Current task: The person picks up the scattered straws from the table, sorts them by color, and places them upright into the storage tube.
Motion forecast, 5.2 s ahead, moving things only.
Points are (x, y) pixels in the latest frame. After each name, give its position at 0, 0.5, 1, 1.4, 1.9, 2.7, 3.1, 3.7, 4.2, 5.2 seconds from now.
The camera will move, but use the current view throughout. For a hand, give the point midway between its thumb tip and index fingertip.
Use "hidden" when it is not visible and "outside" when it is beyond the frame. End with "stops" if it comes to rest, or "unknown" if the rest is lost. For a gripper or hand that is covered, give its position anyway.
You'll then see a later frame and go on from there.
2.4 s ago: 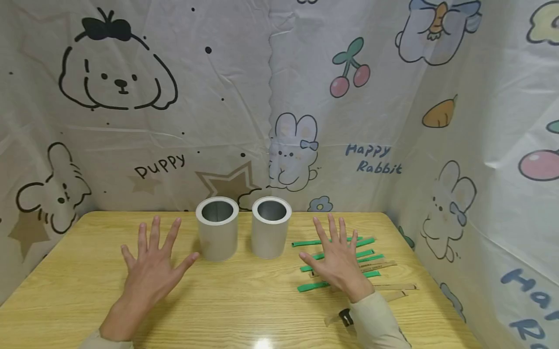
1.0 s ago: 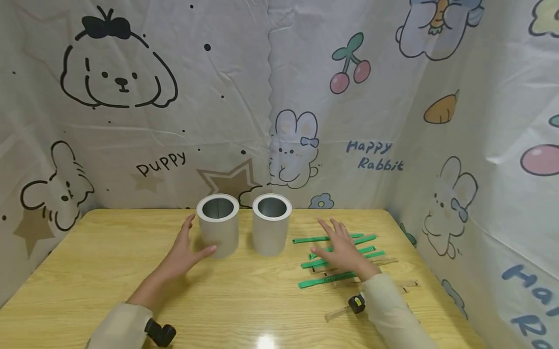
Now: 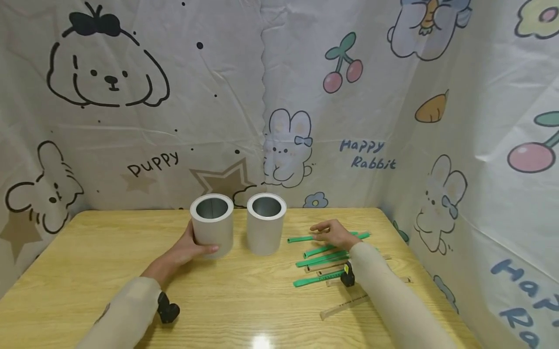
green wrapped straw: (323, 237) (324, 237) (324, 235) (314, 182) (237, 174) (209, 197) stops
green wrapped straw: (337, 245) (337, 245) (337, 245) (337, 245) (337, 245) (337, 245) (337, 245) (338, 245) (338, 245) (328, 187)
right hand: (311, 231) (313, 237) (313, 233) (308, 181) (242, 170) (301, 203) (329, 237) (331, 242) (331, 243) (324, 186)

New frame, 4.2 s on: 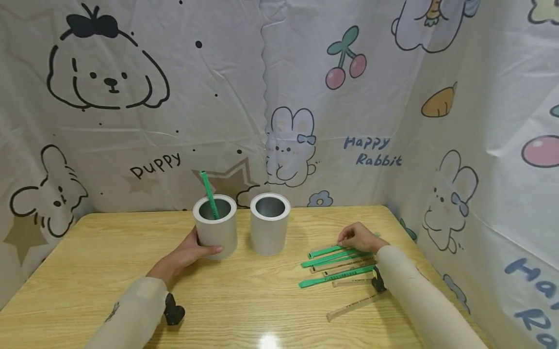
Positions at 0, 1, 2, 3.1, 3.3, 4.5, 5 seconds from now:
green wrapped straw: (343, 245) (332, 186) (234, 202) stops
green wrapped straw: (338, 257) (338, 257) (338, 257) (340, 250) (344, 221) (212, 193) (212, 193)
right hand: (336, 242) (328, 185) (268, 192) (343, 244) (340, 220) (227, 186) (271, 209)

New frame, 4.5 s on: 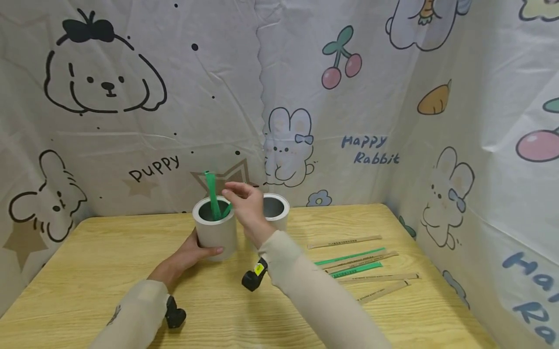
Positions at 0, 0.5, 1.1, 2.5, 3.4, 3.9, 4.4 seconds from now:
green wrapped straw: (349, 257) (349, 257) (349, 257) (295, 175) (212, 195) stops
right hand: (226, 187) (270, 210) (337, 243) (289, 182) (250, 213) (321, 245) (355, 268)

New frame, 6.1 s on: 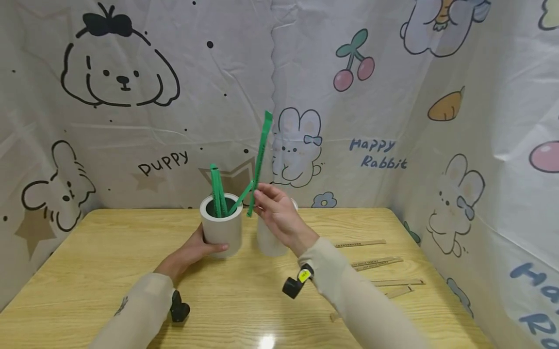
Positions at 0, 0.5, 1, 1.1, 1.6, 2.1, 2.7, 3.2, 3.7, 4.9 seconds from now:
green wrapped straw: (260, 163) (228, 164) (241, 192) stops
left hand: (222, 227) (222, 227) (222, 227) (222, 227) (222, 227) (222, 227) (221, 227) (221, 226) (219, 226) (209, 229)
right hand: (258, 191) (229, 186) (233, 195) (233, 198) (241, 203) (254, 208) (286, 225) (309, 230) (320, 232) (333, 235)

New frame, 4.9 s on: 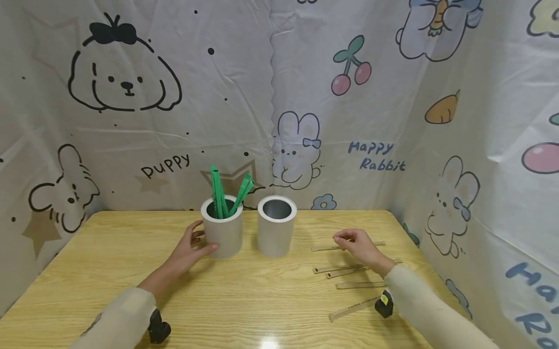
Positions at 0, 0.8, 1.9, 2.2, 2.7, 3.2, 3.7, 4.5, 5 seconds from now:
brown paper-wrapped straw: (348, 246) (347, 245) (347, 246) (348, 245) (348, 245) (348, 245) (348, 245) (345, 211) (308, 165)
left hand: (210, 230) (207, 239) (239, 246) (255, 244) (265, 240) (266, 232) stops
right hand: (332, 236) (342, 238) (346, 242) (346, 243) (345, 243) (345, 243) (344, 244) (335, 204) (306, 172)

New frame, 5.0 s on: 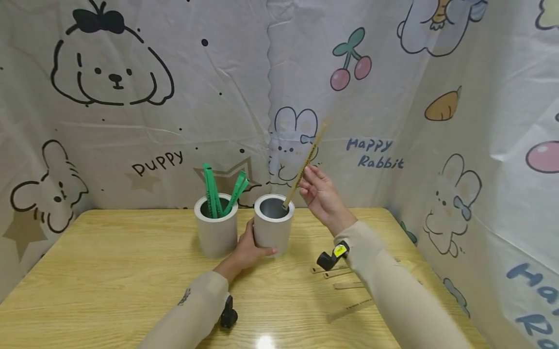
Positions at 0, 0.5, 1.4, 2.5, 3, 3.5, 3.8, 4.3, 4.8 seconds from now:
brown paper-wrapped straw: (307, 163) (263, 194) stops
brown paper-wrapped straw: (340, 268) (340, 268) (351, 268) (346, 176) (297, 168) (256, 202) stops
brown paper-wrapped straw: (347, 271) (347, 271) (347, 271) (347, 271) (347, 271) (347, 271) (347, 271) (367, 270) (368, 231)
right hand: (305, 171) (330, 216) (354, 261) (342, 188) (296, 177) (320, 217) (346, 247) (357, 268) (347, 222)

